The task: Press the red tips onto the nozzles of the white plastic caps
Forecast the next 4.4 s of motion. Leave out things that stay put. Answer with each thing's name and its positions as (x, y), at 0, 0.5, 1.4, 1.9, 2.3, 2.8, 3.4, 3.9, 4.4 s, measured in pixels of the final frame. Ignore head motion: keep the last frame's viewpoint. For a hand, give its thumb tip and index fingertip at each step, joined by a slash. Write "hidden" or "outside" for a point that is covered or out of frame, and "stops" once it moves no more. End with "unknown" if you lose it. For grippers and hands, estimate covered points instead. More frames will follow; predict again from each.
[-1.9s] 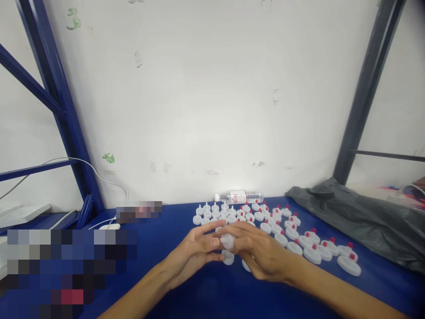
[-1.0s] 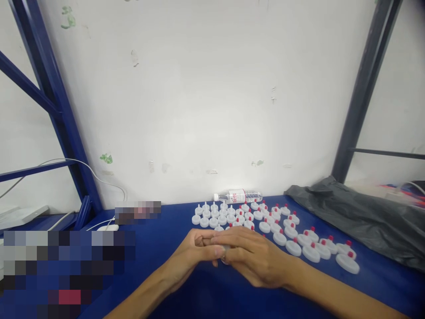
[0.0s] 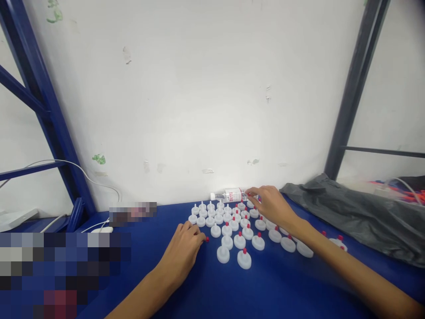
white nozzle cap: (251, 203) (252, 215) hidden hidden hidden hidden hidden hidden hidden
white nozzle cap: hidden hidden hidden hidden (217, 231) (220, 236) (216, 233) (228, 215) hidden
left hand: (200, 239)/(207, 242) (200, 236)/(209, 240) (201, 237)/(211, 240) (206, 228)/(212, 227) (212, 224)/(209, 222) (214, 229)/(216, 217) (212, 227)/(219, 226) (206, 240)/(209, 241) (209, 244)/(215, 240)
right hand: (250, 196)/(246, 193) (249, 212)/(249, 214) (236, 211)/(230, 212) (233, 215)/(226, 207) (223, 241)/(221, 239) (224, 246)/(223, 248) (223, 244)/(212, 233) (230, 221)/(222, 215) (230, 219)/(224, 218)

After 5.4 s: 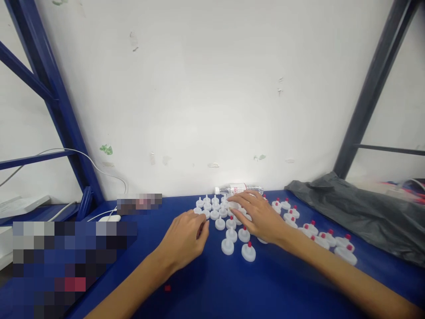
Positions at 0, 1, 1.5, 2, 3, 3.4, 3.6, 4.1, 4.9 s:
white nozzle cap: hidden (229, 222) (229, 226) (229, 226) (234, 218) (236, 214) hidden hidden hidden
left hand: (206, 223)/(202, 236) (210, 217)/(215, 216) (218, 221)/(221, 223) (217, 220)/(219, 221) (228, 247)/(237, 237) (215, 215)/(221, 219) (206, 212)/(206, 223) (202, 214)/(202, 223) (199, 225)/(202, 229)
right hand: (234, 210)/(228, 201) (228, 228)/(223, 220) (226, 236)/(222, 225) (227, 233)/(224, 227) (225, 252)/(222, 239) (235, 218)/(231, 215) (250, 217)/(251, 216) (265, 244)/(263, 237) (230, 249)/(231, 248)

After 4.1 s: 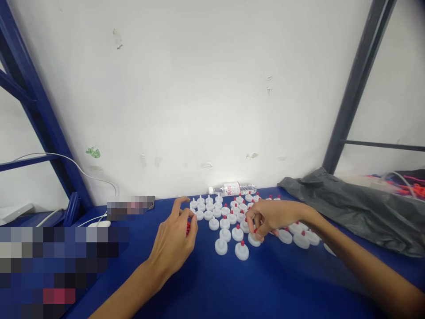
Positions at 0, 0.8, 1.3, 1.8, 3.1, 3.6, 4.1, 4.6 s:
white nozzle cap: (221, 247) (219, 251) (218, 248) (222, 240) (224, 233) (224, 233) (215, 243) (218, 252)
small red tip: hidden hidden hidden (226, 265) hidden (218, 230) (218, 237) (219, 244)
left hand: (194, 216)/(194, 224) (192, 227)/(195, 231) (205, 222)/(207, 228) (217, 249)/(212, 252) (215, 233)/(218, 233) (218, 231)/(215, 220) (230, 252)/(232, 245) (200, 217)/(206, 221)
right hand: (257, 243)/(256, 236) (222, 250)/(223, 248) (219, 247)/(218, 247) (222, 237)/(224, 238) (222, 232)/(217, 230) (221, 232)/(218, 230) (219, 246)/(215, 245) (218, 251)/(219, 248)

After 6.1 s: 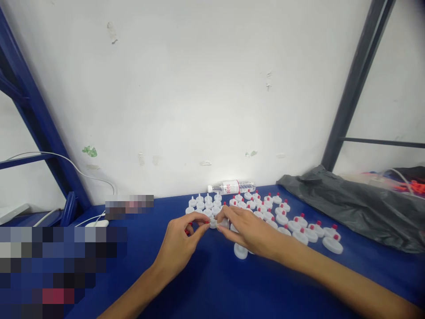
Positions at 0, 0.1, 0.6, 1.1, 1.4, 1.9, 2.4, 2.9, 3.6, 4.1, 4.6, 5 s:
white nozzle cap: (224, 225) (223, 225) (221, 227) (220, 225) (219, 235) (217, 240) (223, 240) stops
white nozzle cap: (212, 222) (212, 222) (212, 222) (212, 222) (212, 222) (212, 222) (212, 222) (212, 222) (214, 228) (216, 227) (213, 239) (210, 227)
left hand: (208, 223)/(211, 223) (211, 224)/(212, 225) (214, 229)/(214, 229) (210, 227)/(211, 229) (208, 231)/(208, 246) (208, 230)/(211, 234) (190, 218)/(191, 221) (191, 224)/(194, 229) (206, 220)/(207, 221) (209, 224)/(214, 225) (215, 239)/(222, 247) (203, 216)/(209, 224)
right hand: (221, 229)/(217, 224) (220, 231)/(217, 226) (219, 234)/(213, 227) (219, 236)/(212, 220) (218, 242)/(212, 232) (215, 258)/(211, 246) (217, 239)/(211, 228) (217, 241)/(209, 226) (216, 236)/(212, 234) (219, 233)/(218, 237) (222, 243)/(217, 251) (219, 234)/(212, 238)

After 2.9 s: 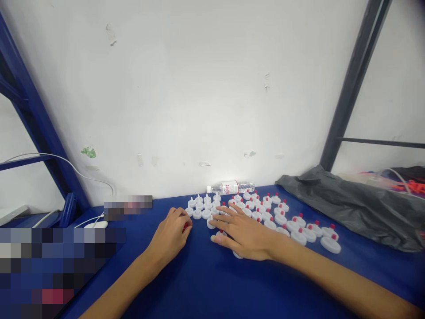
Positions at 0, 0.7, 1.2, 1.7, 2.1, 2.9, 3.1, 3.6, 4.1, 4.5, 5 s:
white nozzle cap: (211, 222) (212, 229) (214, 228) (211, 239) (208, 228) (214, 238) stops
left hand: (190, 224)/(192, 230) (204, 221)/(206, 222) (207, 225)/(212, 226) (213, 240)/(220, 247) (201, 217)/(207, 224) (195, 226)/(197, 228) (196, 220)/(198, 221) (201, 219)/(204, 219) (200, 222)/(202, 229) (196, 216)/(193, 222) (182, 256)/(176, 264)
right hand: (215, 241)/(208, 226) (214, 237)/(210, 235) (217, 233)/(217, 237) (219, 244)/(215, 252) (217, 234)/(210, 238) (217, 219)/(212, 217) (213, 215)/(209, 215) (211, 225)/(208, 225) (211, 227)/(209, 235) (210, 217)/(203, 216) (216, 218)/(213, 222)

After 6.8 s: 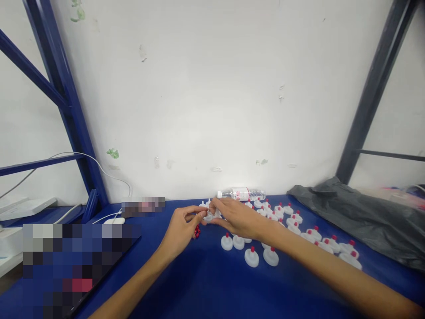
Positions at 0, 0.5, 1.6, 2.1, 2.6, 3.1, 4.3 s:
white nozzle cap: (211, 215) (206, 218) (229, 209) (230, 210) hidden hidden hidden
white nozzle cap: hidden hidden (218, 205) (218, 205) (219, 208) (211, 212) (229, 196)
left hand: (207, 211)/(209, 212) (204, 214)/(205, 229) (197, 226)/(198, 229) (198, 224)/(199, 229) (204, 220)/(204, 225) (206, 209)/(207, 211) (210, 224)/(216, 219)
right hand: (211, 221)/(212, 216) (218, 220)/(212, 228) (226, 197)/(230, 206) (226, 196)/(227, 202) (219, 212)/(216, 209) (214, 224)/(214, 219) (227, 192)/(224, 194)

